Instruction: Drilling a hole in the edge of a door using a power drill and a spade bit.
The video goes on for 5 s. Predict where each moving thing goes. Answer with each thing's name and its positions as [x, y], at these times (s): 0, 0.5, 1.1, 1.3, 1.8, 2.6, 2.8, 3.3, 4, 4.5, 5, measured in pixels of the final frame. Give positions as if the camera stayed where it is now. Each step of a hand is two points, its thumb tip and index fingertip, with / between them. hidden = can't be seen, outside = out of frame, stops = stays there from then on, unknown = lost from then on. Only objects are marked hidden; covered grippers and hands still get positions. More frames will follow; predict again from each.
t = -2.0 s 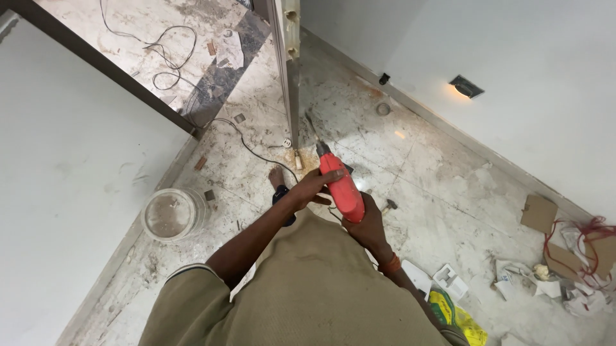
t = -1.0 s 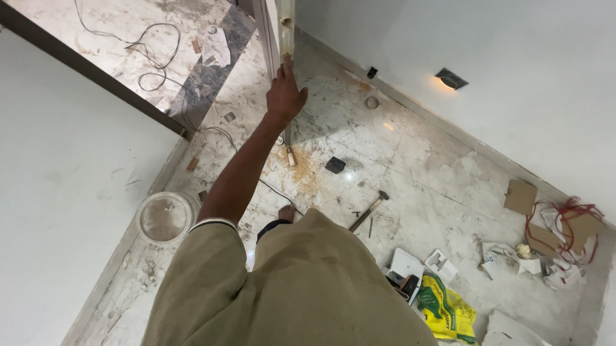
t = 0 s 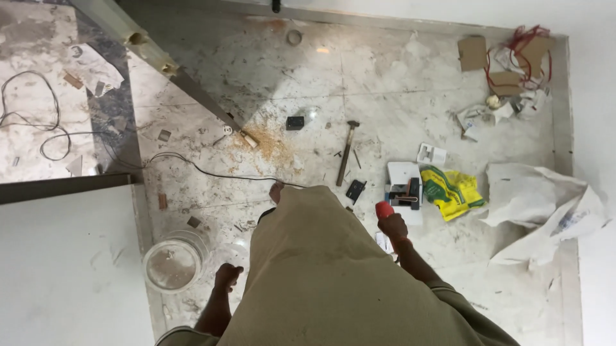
red power drill with spade bit: [385, 211] [310, 184] [317, 186] [324, 184] [330, 184] [308, 184] [294, 189] [288, 179] stops
left hand: [244, 265]/[238, 273] [286, 157]/[289, 163] [330, 159]/[326, 165] [343, 163]/[332, 171] [348, 166]/[336, 171] [316, 151]/[308, 158] [320, 155]/[301, 166] [320, 164]/[302, 164] [315, 161]/[299, 155] [317, 163]/[297, 167] [317, 165]/[297, 169]
right hand: [382, 221]/[390, 221] [328, 208]/[330, 184] [325, 191]/[335, 170] [328, 188]/[340, 168] [333, 189]/[344, 168] [339, 162]/[334, 149] [338, 126]/[328, 111] [352, 63]/[325, 49] [317, 92]/[314, 47] [310, 106]/[318, 53] [328, 79]/[332, 48]

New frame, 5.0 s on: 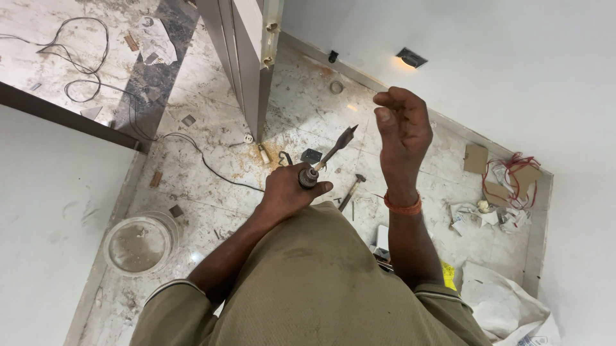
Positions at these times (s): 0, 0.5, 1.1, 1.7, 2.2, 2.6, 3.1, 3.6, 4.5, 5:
red power drill with spade bit: [300, 187] [292, 184] [292, 186] [305, 197] [310, 190] [309, 188] [288, 188] [290, 181] [284, 175] [285, 175]
left hand: [331, 187]/[310, 186] [329, 186]/[307, 180] [328, 184]/[307, 177] [328, 174]/[313, 178] [298, 124]/[298, 140] [302, 128]/[300, 137] [261, 135]/[263, 146] [271, 125]/[269, 135] [276, 120]/[275, 127] [277, 120]/[276, 127]
right hand: [377, 114]/[387, 92] [380, 131]/[407, 106] [426, 115]/[438, 101] [330, 190]/[340, 165] [325, 212]/[334, 190] [321, 218]/[333, 185] [309, 213]/[305, 180] [310, 207]/[309, 170] [299, 202]/[302, 168] [303, 198]/[303, 167]

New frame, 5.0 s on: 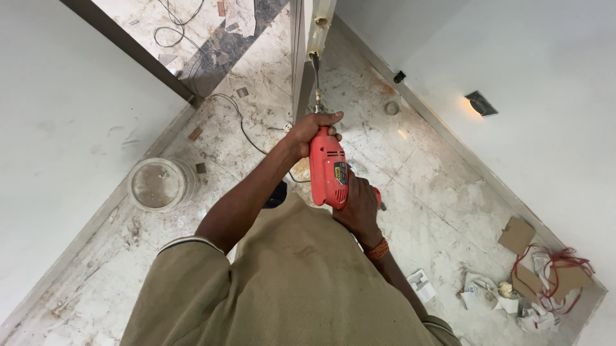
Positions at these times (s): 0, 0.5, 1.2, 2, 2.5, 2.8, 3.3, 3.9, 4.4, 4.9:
red power drill with spade bit: [328, 168] [329, 168] [330, 163] [319, 161] [319, 178] [319, 186] [322, 188] [318, 177] [322, 182] [324, 188]
left hand: [341, 114]/[336, 121] [340, 114]/[335, 120] [339, 108]/[333, 114] [330, 164]/[327, 146] [329, 177]/[330, 168] [329, 186]/[332, 174] [329, 188]/[334, 176] [329, 177]/[330, 164] [333, 190]/[334, 174] [331, 193]/[336, 177]
right hand: [335, 197]/[348, 167] [339, 197]/[350, 168] [341, 195]/[353, 165] [321, 192]/[339, 166] [313, 216]/[341, 183] [316, 215]/[341, 189] [315, 219]/[344, 190] [323, 212]/[341, 183] [316, 219]/[345, 187] [321, 216]/[345, 189]

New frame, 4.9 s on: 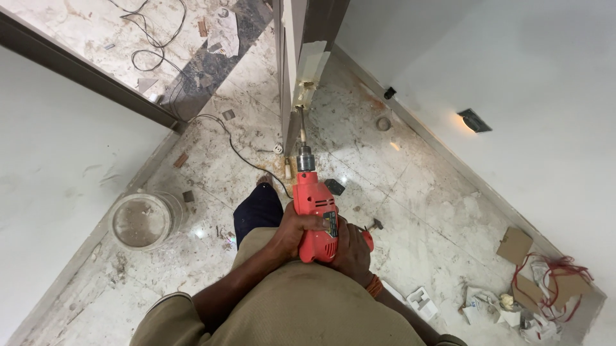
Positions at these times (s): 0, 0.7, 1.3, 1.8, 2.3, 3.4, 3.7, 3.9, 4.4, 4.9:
right hand: [315, 244]/[338, 215] [324, 244]/[343, 218] [329, 243]/[346, 219] [323, 247]/[346, 220] [319, 248]/[346, 219] [315, 250]/[341, 218] [315, 257]/[341, 219] [314, 253]/[341, 219] [329, 242]/[344, 220] [314, 253]/[341, 215]

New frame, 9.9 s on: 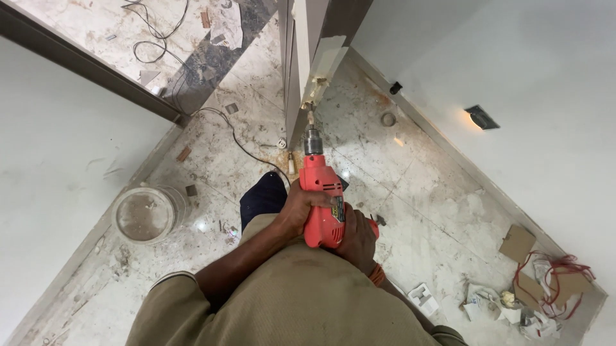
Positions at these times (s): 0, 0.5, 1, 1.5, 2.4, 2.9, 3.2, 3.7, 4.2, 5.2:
red power drill with spade bit: [322, 202] [324, 201] [324, 202] [325, 201] [321, 183] [319, 186] [323, 199] stops
left hand: [331, 203]/[332, 187] [333, 202]/[334, 187] [334, 204]/[334, 188] [330, 203]/[332, 188] [332, 195]/[328, 177] [333, 198]/[332, 181] [335, 211]/[334, 191] stops
right hand: [314, 235]/[346, 202] [317, 231]/[348, 203] [318, 233]/[348, 204] [318, 232]/[347, 202] [327, 212]/[342, 187] [324, 219]/[342, 191] [314, 232]/[342, 202] [317, 233]/[343, 203] [318, 230]/[342, 204] [320, 228]/[346, 203]

